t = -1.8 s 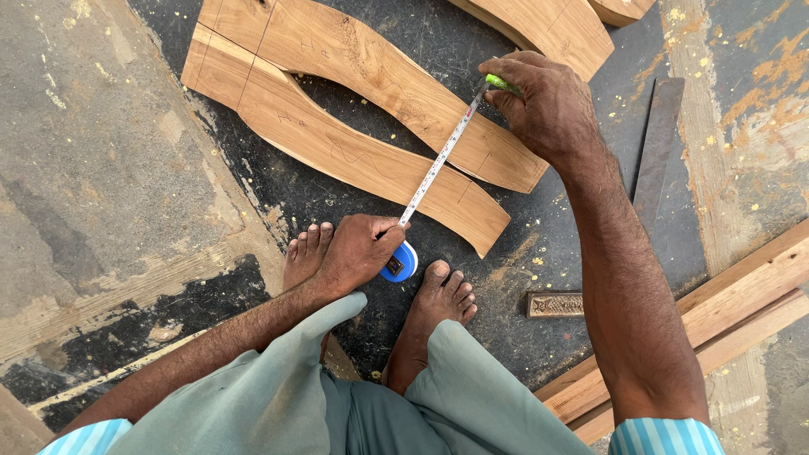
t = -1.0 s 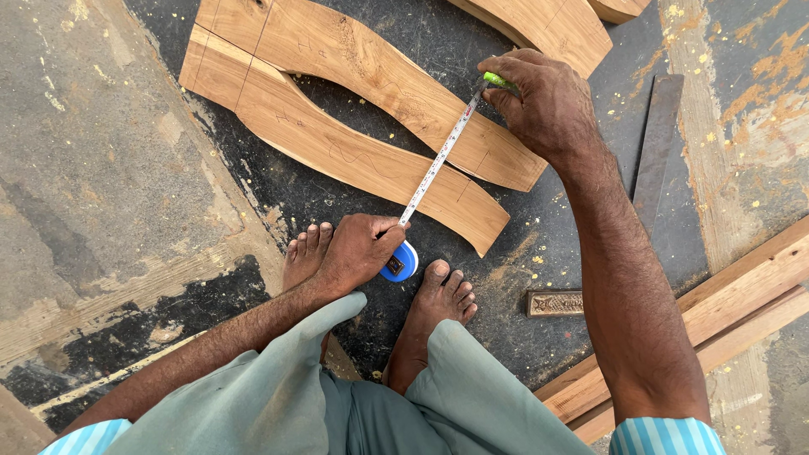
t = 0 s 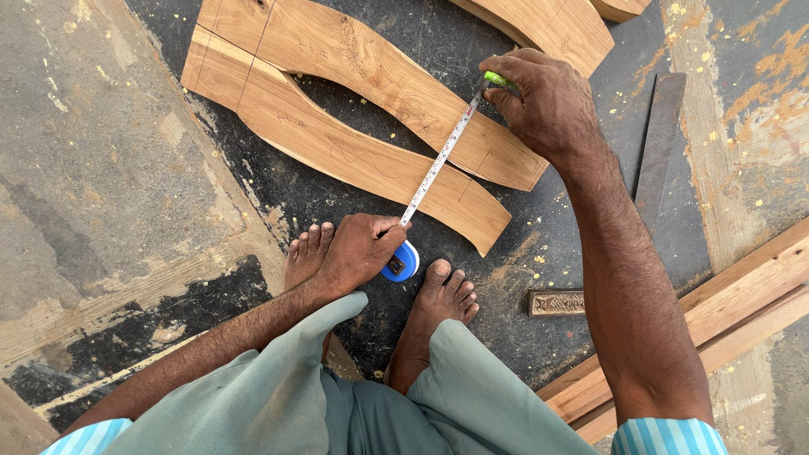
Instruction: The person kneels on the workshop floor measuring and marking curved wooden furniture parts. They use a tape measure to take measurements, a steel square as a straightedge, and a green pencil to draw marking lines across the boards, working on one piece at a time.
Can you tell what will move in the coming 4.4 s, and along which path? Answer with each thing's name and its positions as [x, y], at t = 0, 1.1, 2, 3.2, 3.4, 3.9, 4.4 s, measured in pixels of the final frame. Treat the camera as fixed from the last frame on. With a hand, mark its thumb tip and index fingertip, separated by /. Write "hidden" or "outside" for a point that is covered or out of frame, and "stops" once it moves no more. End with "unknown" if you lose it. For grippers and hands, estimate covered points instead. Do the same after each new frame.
blue tape measure: [401, 262] [425, 276] [426, 276] [438, 264] stops
green pencil: [497, 80] [518, 96] [517, 95] [515, 87] [514, 86] [515, 88] [616, 107]
left hand: [405, 228]/[391, 248] [432, 244]/[413, 264] [432, 244]/[412, 264] [439, 231]/[428, 256] stops
right hand: [485, 95]/[485, 68] [511, 109]/[508, 87] [510, 107]/[508, 87] [515, 95]/[511, 84] [514, 94]/[511, 83] [511, 95]/[509, 81] [636, 64]/[572, 103]

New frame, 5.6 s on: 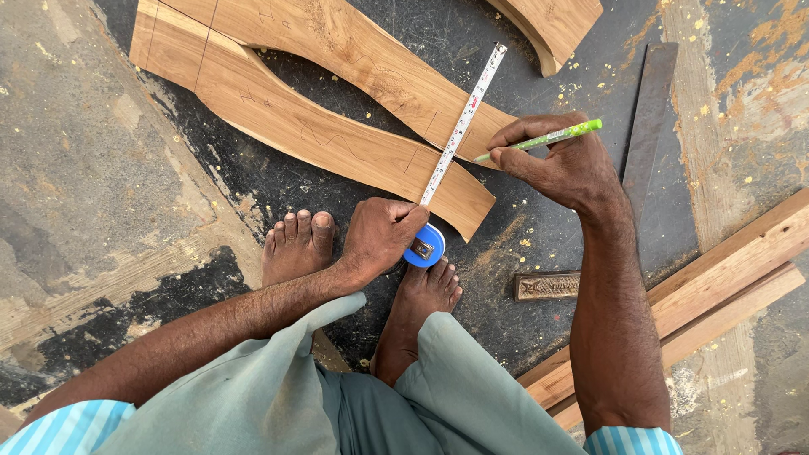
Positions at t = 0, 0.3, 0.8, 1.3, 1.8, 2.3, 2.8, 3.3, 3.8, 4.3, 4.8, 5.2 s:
blue tape measure: [425, 246] [426, 247] [427, 247] [427, 246] [345, 255] [345, 258] [345, 257] [346, 254] [345, 253] [347, 252] [347, 251] [326, 251]
green pencil: [538, 140] [523, 149] [518, 150] [516, 149] [519, 147] [518, 147] [517, 143] [517, 143] [520, 141] [512, 141] [513, 138] [645, 148]
left hand: [424, 210]/[415, 237] [425, 211]/[414, 237] [427, 211]/[415, 239] [428, 210]/[417, 236] [336, 221]/[350, 228] [336, 225]/[348, 230] [336, 223]/[348, 229] [337, 221]/[349, 227] [337, 221]/[349, 227] [338, 218]/[350, 225] [338, 218]/[351, 225] [310, 219]/[329, 223]
right hand: [490, 160]/[493, 147] [485, 166]/[480, 150] [484, 164]/[477, 149] [482, 161]/[475, 148] [482, 160]/[478, 149] [483, 160]/[478, 149] [484, 158]/[478, 147] [484, 159]/[479, 146] [489, 160]/[480, 147] [485, 160]/[475, 148] [482, 160]/[475, 147] [601, 131]/[585, 122]

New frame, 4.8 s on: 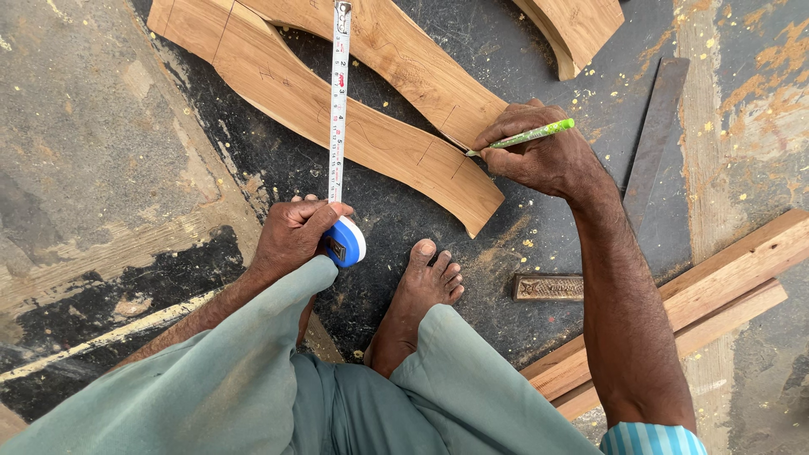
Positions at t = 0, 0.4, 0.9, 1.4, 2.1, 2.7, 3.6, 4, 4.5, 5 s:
blue tape measure: [344, 243] [322, 240] [196, 228] [182, 233] stops
green pencil: [520, 138] [655, 154] [623, 284] [589, 305] [544, 258] [549, 250] [550, 248] [549, 245] [509, 204] [493, 184]
steel try square: [645, 172] [645, 172] [622, 209] [535, 242] [489, 224] [491, 220] [490, 215] [491, 215] [457, 192] [448, 183]
left hand: [336, 207]/[348, 217] [307, 207]/[327, 212] [213, 213]/[195, 193] [280, 190]/[262, 146] [405, 191]/[413, 170] [407, 189]/[416, 167] stops
right hand: [487, 158]/[481, 144] [612, 134]/[595, 125] [588, 271]/[627, 271] [550, 294]/[582, 282] [504, 270]/[532, 241] [508, 263]/[536, 234] [510, 260]/[536, 229] [511, 260]/[536, 228] [484, 195]/[480, 183] [464, 179]/[465, 168]

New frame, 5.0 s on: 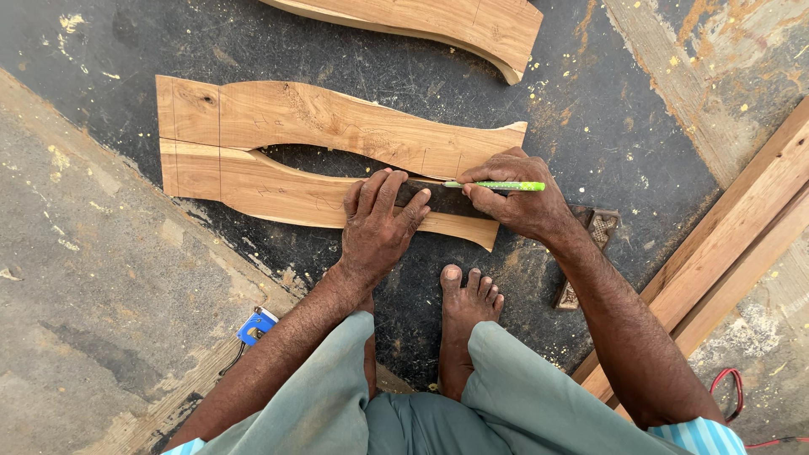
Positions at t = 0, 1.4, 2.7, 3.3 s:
green pencil: [496, 186] [537, 188] [509, 163] [525, 160]
steel try square: [455, 202] [484, 209] [604, 223] [604, 223]
curved wooden leg piece: [324, 201] [324, 201] [334, 163] [345, 146]
curved wooden leg piece with knot: [339, 120] [339, 120] [347, 79] [368, 56]
left hand: [426, 214]/[426, 193] [427, 195]/[436, 183] [205, 79]/[167, 72] [150, 66]/[189, 79]
right hand: [467, 192]/[465, 181] [514, 210]/[520, 181] [467, 201]/[521, 133] [484, 184]/[523, 139]

